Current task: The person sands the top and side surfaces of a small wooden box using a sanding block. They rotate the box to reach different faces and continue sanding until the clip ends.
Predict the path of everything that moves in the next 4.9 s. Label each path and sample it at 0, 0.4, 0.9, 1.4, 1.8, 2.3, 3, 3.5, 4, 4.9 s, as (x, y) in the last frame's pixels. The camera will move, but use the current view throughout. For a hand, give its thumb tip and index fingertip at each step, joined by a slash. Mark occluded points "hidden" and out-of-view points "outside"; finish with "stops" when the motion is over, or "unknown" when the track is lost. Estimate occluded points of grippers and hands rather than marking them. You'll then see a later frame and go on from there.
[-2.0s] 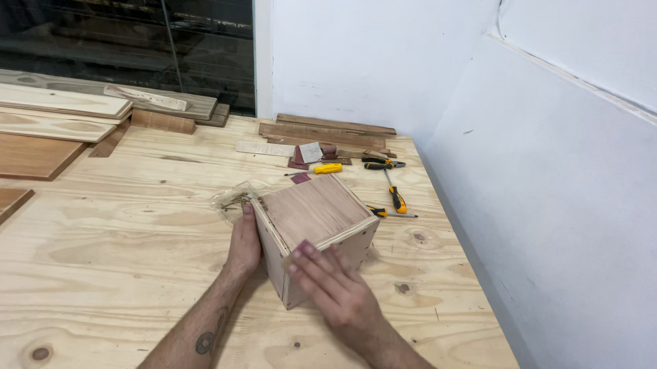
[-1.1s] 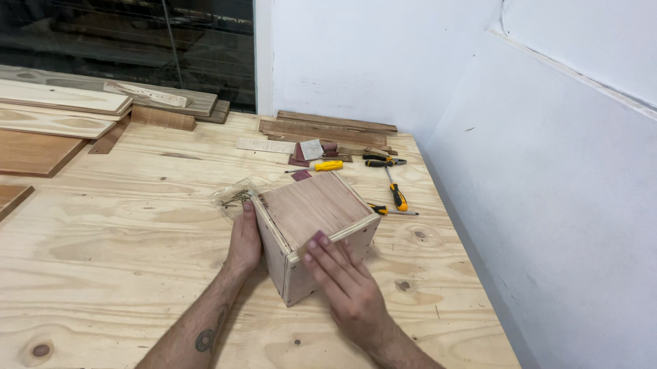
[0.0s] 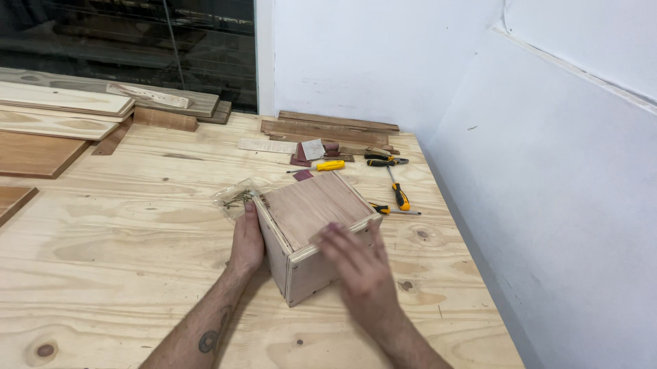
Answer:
small wooden box: (316, 231) (318, 230) (321, 233) (325, 237) (328, 232) (320, 223) (334, 220) stops
folded pink sandpaper: (326, 235) (296, 251) (380, 239) (380, 245) (387, 217) (369, 214) (318, 238) (326, 236) (340, 228) (325, 236)
left hand: (248, 202)/(279, 213) (248, 202)/(277, 216) (278, 246)/(257, 180) (310, 253)/(299, 194) (278, 197)/(286, 193) (275, 197)/(280, 203) (299, 241)/(304, 197) stops
right hand: (348, 266)/(319, 237) (308, 287)/(286, 268) (383, 238)/(381, 218) (380, 240)/(373, 221) (390, 233)/(388, 206) (378, 245)/(368, 213) (335, 269)/(313, 249) (340, 267)/(322, 245) (357, 259)/(337, 230) (342, 265)/(323, 245)

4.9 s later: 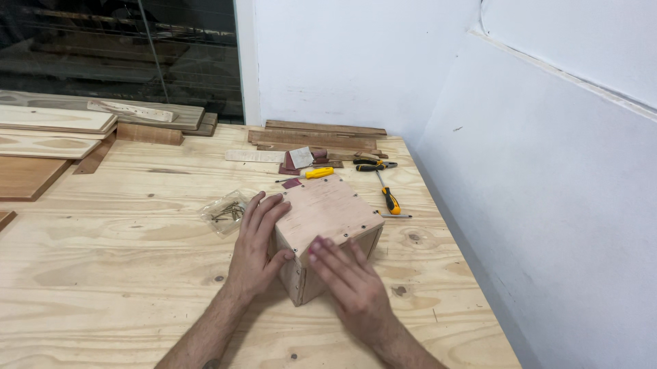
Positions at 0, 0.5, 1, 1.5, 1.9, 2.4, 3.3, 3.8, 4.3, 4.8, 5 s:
small wooden box: (324, 230) (326, 233) (331, 219) stops
folded pink sandpaper: (313, 247) (335, 236) (357, 225) (373, 216) (370, 216) (371, 213) (352, 220) (371, 213) (377, 212) (367, 216) (319, 236)
left hand: (290, 255)/(289, 207) (340, 270)/(300, 235) (345, 251)/(320, 216) (336, 265)/(312, 211) (335, 264)/(313, 211) (334, 261)/(313, 212) (332, 262)/(313, 212) (331, 261)/(313, 212) stops
right hand: (331, 275)/(310, 256) (406, 234)/(401, 206) (375, 256)/(354, 226) (386, 240)/(369, 212) (383, 245)/(366, 213) (386, 242)/(369, 211) (375, 252)/(350, 219) (386, 242)/(370, 209) (394, 243)/(376, 209) (385, 249)/(365, 212) (334, 266)/(312, 244)

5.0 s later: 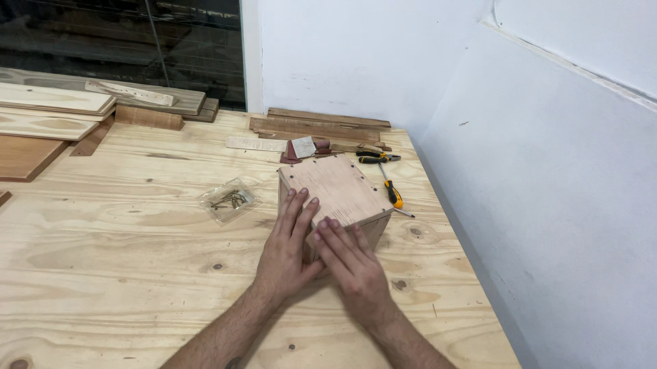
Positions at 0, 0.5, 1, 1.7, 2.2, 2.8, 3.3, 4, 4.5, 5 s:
folded pink sandpaper: (322, 227) (337, 221) (349, 222) (357, 203) (318, 226) (357, 204) (329, 222) (337, 198) (318, 202) hidden
left hand: (329, 252)/(316, 202) (332, 253)/(316, 202) (336, 254)/(318, 201) (324, 249)/(286, 183) stops
right hand: (337, 257)/(315, 234) (347, 248)/(335, 220) (366, 245)/(352, 227) (375, 229)/(349, 204) (342, 249)/(306, 238) (379, 230)/(347, 210) (355, 250)/(319, 236) (363, 212)/(327, 202) (340, 210)/(311, 207) (328, 185)/(302, 180)

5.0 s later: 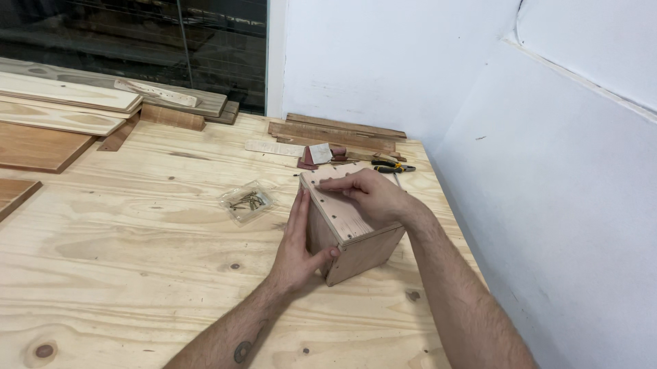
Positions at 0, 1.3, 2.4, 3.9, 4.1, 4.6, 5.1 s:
small wooden box: (351, 219) (348, 220) (348, 220) (336, 217) stops
folded pink sandpaper: hidden (360, 196) (378, 221) (342, 227) (368, 215) (377, 210) (383, 209)
left hand: (344, 251)/(307, 188) (343, 251)/(307, 190) (292, 206)/(285, 182) (339, 258)/(318, 210) (338, 252)/(318, 209) stops
right hand: (345, 192)/(320, 186) (368, 210)/(351, 203) (388, 253)/(371, 230) (353, 254)/(339, 231) (380, 249)/(365, 213) (386, 243)/(375, 209) (387, 239)/(380, 208)

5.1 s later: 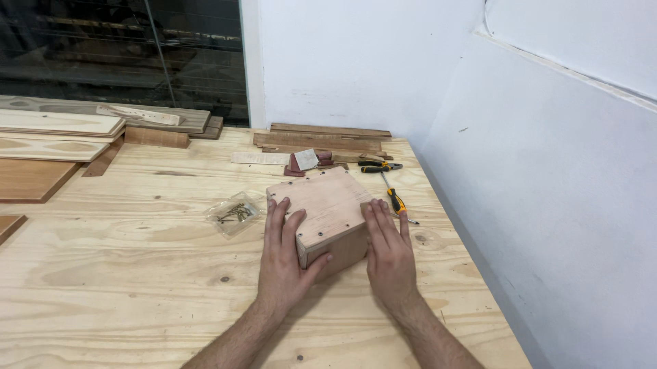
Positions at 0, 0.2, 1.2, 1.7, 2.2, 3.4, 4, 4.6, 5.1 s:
small wooden box: (324, 221) (326, 219) (325, 222) (315, 214) (273, 224) hidden (322, 163) stops
folded pink sandpaper: (369, 207) (310, 239) (350, 234) (380, 232) (411, 204) hidden hidden (356, 146) (356, 146)
folded white sandpaper: (306, 159) (306, 159) (306, 159) (306, 159) (306, 159) (341, 137) (355, 140) (347, 145) (352, 129)
left hand: (329, 252)/(303, 213) (312, 248)/(304, 215) (331, 254)/(304, 215) (318, 252)/(292, 211) (239, 276)/(234, 219) unknown
right hand: (375, 237)/(366, 207) (330, 269)/(307, 245) (374, 245)/(359, 230) (393, 251)/(390, 259) (424, 217)/(421, 220) (337, 153)/(337, 124) (368, 149)/(349, 139) (367, 172)/(349, 180) (368, 178)/(364, 162)

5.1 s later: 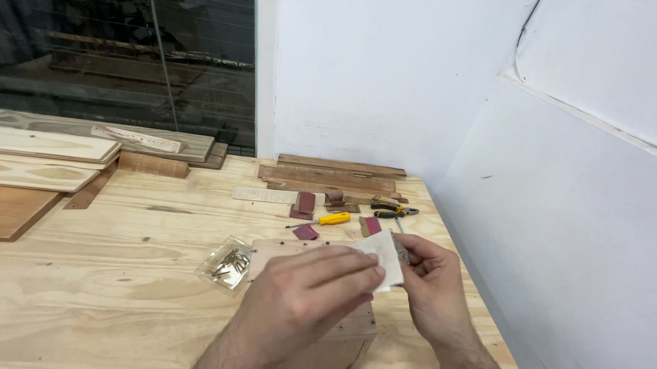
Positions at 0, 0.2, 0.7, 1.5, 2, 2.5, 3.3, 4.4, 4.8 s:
small wooden box: (334, 328) (334, 328) (334, 328) (364, 325) (343, 367) outside outside outside (359, 353)
folded white sandpaper: (379, 258) (394, 253) (414, 213) (381, 245) (355, 270) stops
dark red sandpaper: (305, 203) (305, 203) (305, 203) (345, 211) (392, 241) outside (381, 362) (381, 366) (354, 358)
left hand: (368, 289)/(376, 271) (373, 281)/(377, 275) (299, 254)/(289, 233) (333, 366)/(281, 302) (306, 361)/(256, 308) outside/(251, 305) (311, 307)/(291, 260) outside/(292, 268) (326, 357)/(294, 259)
right hand: (383, 264)/(378, 241) (394, 260)/(381, 240) (411, 225)/(414, 199) (344, 216)/(346, 199) (381, 232)/(379, 228) (424, 327)/(427, 345) (369, 344)/(359, 337) (399, 342)/(369, 313) (356, 365)/(341, 333)

